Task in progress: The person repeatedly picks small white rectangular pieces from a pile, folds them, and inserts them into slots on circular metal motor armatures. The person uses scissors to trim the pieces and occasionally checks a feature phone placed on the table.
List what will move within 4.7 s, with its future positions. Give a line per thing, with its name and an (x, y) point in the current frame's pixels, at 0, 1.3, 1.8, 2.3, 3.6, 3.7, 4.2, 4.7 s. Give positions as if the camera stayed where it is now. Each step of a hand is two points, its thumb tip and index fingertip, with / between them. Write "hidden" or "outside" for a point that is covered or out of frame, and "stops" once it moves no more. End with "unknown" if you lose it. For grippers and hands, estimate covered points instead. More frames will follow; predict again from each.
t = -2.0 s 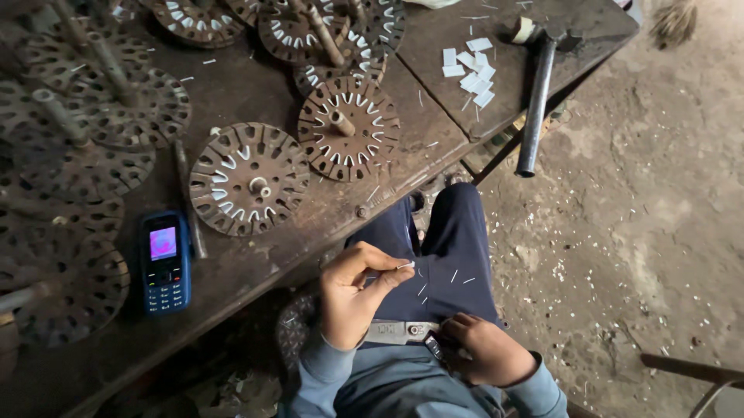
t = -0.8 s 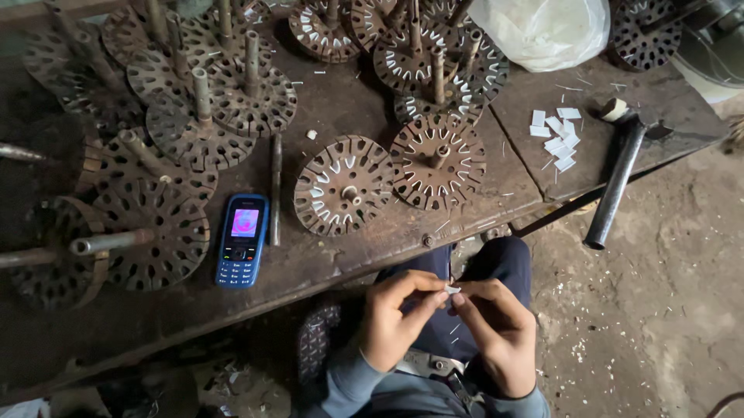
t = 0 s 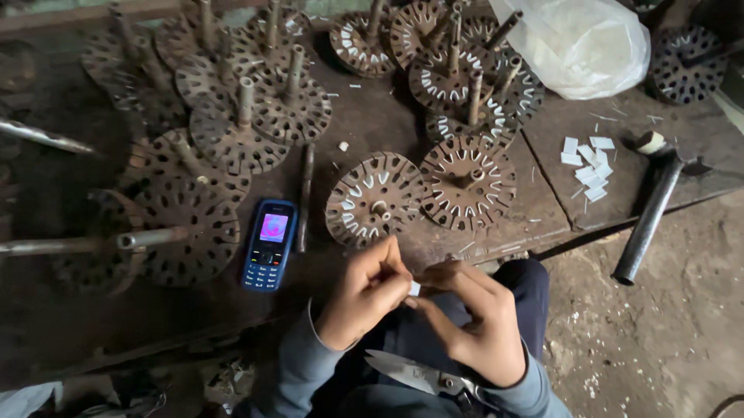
large metal scissors: (448, 383) (448, 383) (448, 383) (448, 383) (459, 403) outside (538, 395) (506, 341)
slotted circular metal armature with white inserts: (374, 201) (349, 232) (375, 282) (384, 265) (349, 204) stops
small white rectangular piece: (414, 289) (361, 235) hidden hidden hidden hidden hidden hidden
small white rectangular piece: hidden hidden hidden hidden (601, 187) (598, 199) (582, 278) (507, 296)
small white rectangular piece: hidden hidden hidden hidden hidden (608, 205) (591, 206) (591, 206)
left hand: (411, 280)/(401, 281) (359, 246)/(335, 216) (356, 285)/(346, 263) (363, 267)/(349, 248) (611, 236)/(619, 197) (603, 232)/(610, 216) (578, 278)/(585, 268) (487, 304)/(491, 287)
right hand: (422, 304)/(428, 286) (373, 239)/(388, 201) (392, 277)/(408, 256) (391, 252)/(409, 211) outside outside (516, 416)/(511, 405) (471, 364)/(503, 351)

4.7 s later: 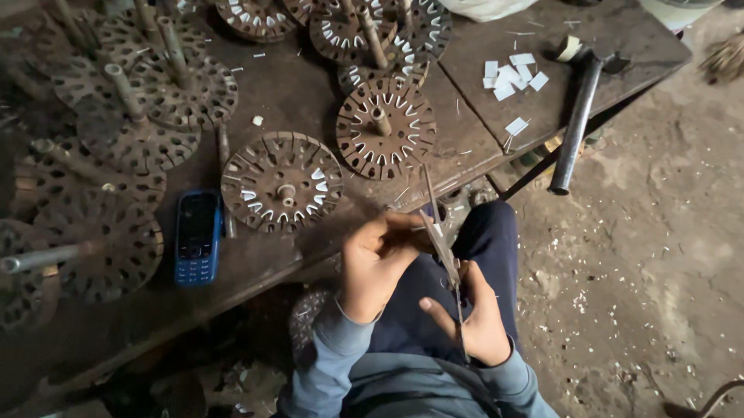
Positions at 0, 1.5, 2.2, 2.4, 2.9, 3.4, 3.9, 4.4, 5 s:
large metal scissors: (453, 274) (405, 339) stops
slotted circular metal armature with white inserts: (282, 182) (282, 182) (281, 172) (293, 162) (319, 205) (306, 219) (295, 174) (293, 170) (311, 161)
thin metal rod: (226, 180) (226, 180) (226, 180) (226, 180) (226, 180) (226, 180) (226, 180) (250, 193) (278, 207)
small white rectangular piece: (436, 230) (374, 264) (273, 197) (264, 165) (283, 195) (304, 226) (290, 158) (292, 146) (324, 133)
left hand: (419, 243)/(419, 225) (377, 276)/(371, 281) (211, 174)/(181, 127) (248, 166)/(215, 125) (293, 226)/(285, 203) (307, 226)/(279, 209) (286, 168)/(260, 142) (244, 148)/(239, 129) (269, 186)/(261, 177)
right hand: (422, 303)/(451, 284) (391, 268)/(386, 263) (280, 205)/(290, 195) (276, 176)/(286, 168) (320, 221)/(328, 210) (322, 225)/(320, 193) (317, 186)/(312, 134) (380, 223)/(388, 191) (328, 214)/(328, 180)

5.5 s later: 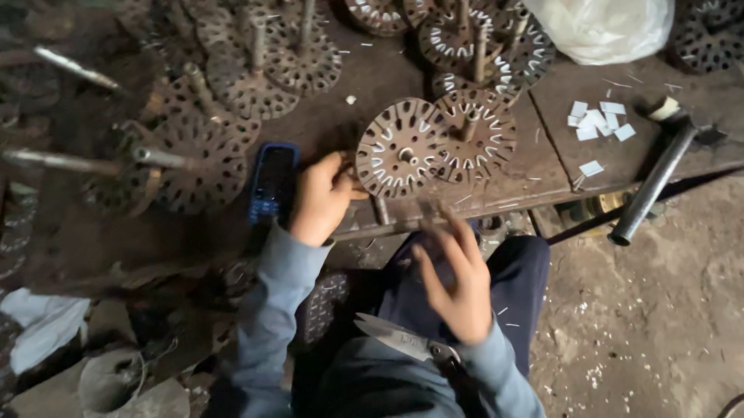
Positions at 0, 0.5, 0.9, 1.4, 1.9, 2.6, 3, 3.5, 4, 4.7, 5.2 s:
large metal scissors: (437, 349) (438, 367) (451, 368) (523, 322) (516, 328) (450, 356) stops
slotted circular metal armature with white inserts: (403, 149) (403, 149) (403, 149) (403, 149) (403, 149) (403, 149) (403, 149) (403, 149) (415, 162) (399, 157) (392, 171)
small white rectangular piece: (591, 168) (591, 168) (585, 220) (556, 273) (536, 273) (507, 306) (476, 297) (417, 282) (418, 143) hidden hidden
left hand: (353, 171)/(363, 154) (598, 202)/(602, 175) (585, 224)/(584, 217) (550, 278)/(563, 263) (536, 273)/(536, 263) (499, 308)/(505, 298) (447, 293)/(453, 292) (399, 268)/(399, 265) (382, 139)/(374, 112) (395, 155)/(373, 127) (400, 155)/(374, 136)
right hand: (421, 255)/(428, 228) (481, 417)/(477, 385) (464, 407)/(473, 402) (486, 361)/(540, 317) (494, 332)/(512, 343) (514, 326)/(522, 319) (547, 310)/(544, 303) (505, 284)/(502, 268) (420, 145)/(430, 138) (412, 119)/(425, 65) (428, 129)/(443, 104)

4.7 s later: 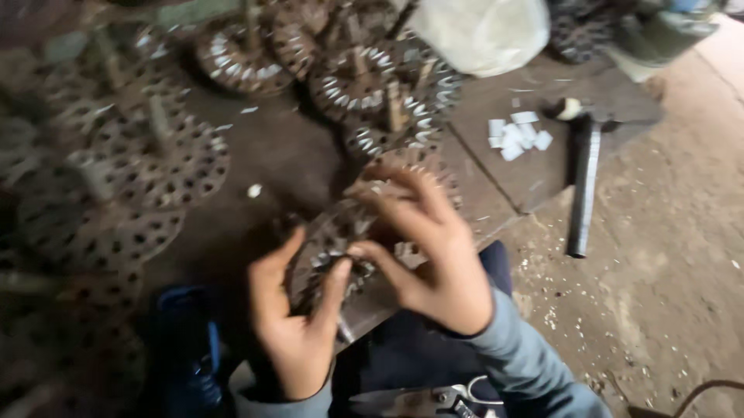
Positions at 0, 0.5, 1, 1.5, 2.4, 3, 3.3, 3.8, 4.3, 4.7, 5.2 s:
large metal scissors: (442, 398) (442, 398) (447, 403) (453, 409) (529, 401) (494, 352) (503, 364) (493, 373) (451, 392) stops
small white rectangular piece: hidden hidden hidden hidden (547, 227) (498, 324) (496, 336) (484, 332) (533, 368) (501, 352) (403, 344)
left hand: (342, 267)/(301, 237) (346, 257)/(304, 242) (468, 256)/(448, 245) (547, 238)/(552, 215) (545, 238)/(541, 233) (497, 345)/(496, 325) (483, 347)/(482, 332) (477, 343)/(468, 332) (529, 383)/(528, 370) (499, 368)/(494, 364) (401, 346)/(383, 349)
right hand: (359, 250)/(359, 188) (382, 250)/(391, 215) outside/(487, 404) outside outside/(510, 400) (476, 416)/(492, 352) outside/(500, 361) (482, 395)/(505, 399) (517, 386)/(519, 364) (512, 362)/(508, 350) (412, 352)/(416, 333)

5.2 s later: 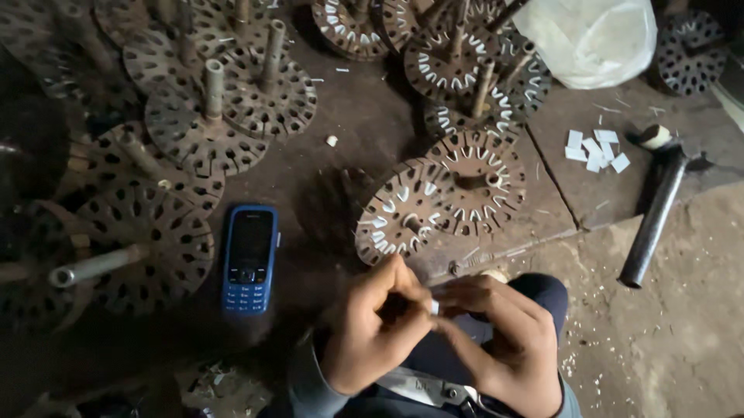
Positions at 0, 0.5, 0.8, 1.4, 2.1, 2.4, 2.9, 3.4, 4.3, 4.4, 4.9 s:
slotted circular metal armature with white inserts: (405, 214) (417, 198) (413, 196) (401, 210) (406, 216) (409, 218) (409, 216) (410, 215) (419, 242) (429, 256) (432, 284)
small white rectangular piece: (434, 307) (415, 182) (418, 183) (423, 186) hidden hidden hidden hidden hidden hidden hidden
left hand: (430, 309)/(413, 305) (402, 184)/(398, 157) (416, 196)/(397, 160) (416, 200)/(391, 166) (413, 210)/(394, 168) (417, 210)/(395, 169) (407, 214)/(394, 168) (414, 212)/(397, 170) (446, 260)/(428, 226) (449, 269)/(435, 247) (447, 294)/(453, 266)
right hand: (440, 317)/(450, 298) (431, 184)/(439, 177) (436, 185)/(448, 164) (438, 194)/(443, 156) (440, 192)/(444, 163) (440, 199)/(445, 167) (434, 205)/(434, 189) (435, 210)/(440, 192) (462, 247)/(478, 208) (467, 263)/(487, 229) (474, 300)/(492, 280)

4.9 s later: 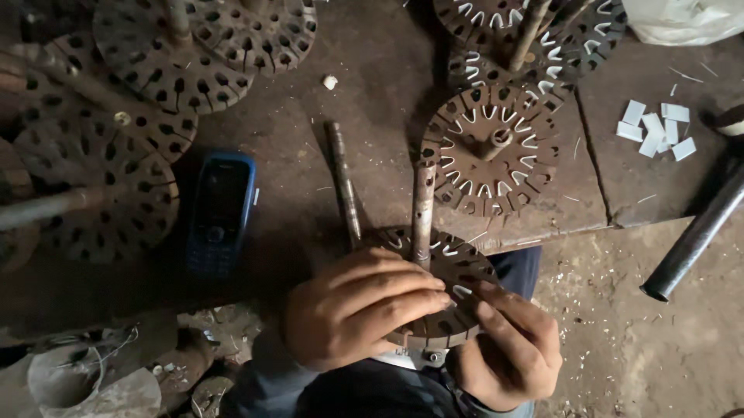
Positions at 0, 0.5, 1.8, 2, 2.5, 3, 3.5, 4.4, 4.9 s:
large metal scissors: (434, 358) (434, 358) (417, 381) (415, 367) (423, 379) outside (487, 381) (497, 375) outside
slotted circular metal armature with white inserts: (421, 290) (410, 226) (383, 197) stops
small white rectangular piece: hidden hidden hidden hidden (639, 227) (595, 292) (542, 371) (541, 371) (541, 403)
left hand: (432, 313)/(443, 288) (429, 255)/(418, 216) (464, 405)/(465, 397) (672, 330)/(704, 318) (629, 265)/(663, 241) (612, 304)/(642, 306) (521, 367)/(532, 357) (526, 375)/(535, 362) (532, 408)/(535, 396)
right hand: (464, 317)/(489, 304) (458, 321)/(489, 287) (437, 402)/(443, 379) outside/(460, 395) outside/(467, 393) outside/(477, 406) (443, 407)/(484, 353) (469, 377)/(480, 386) outside

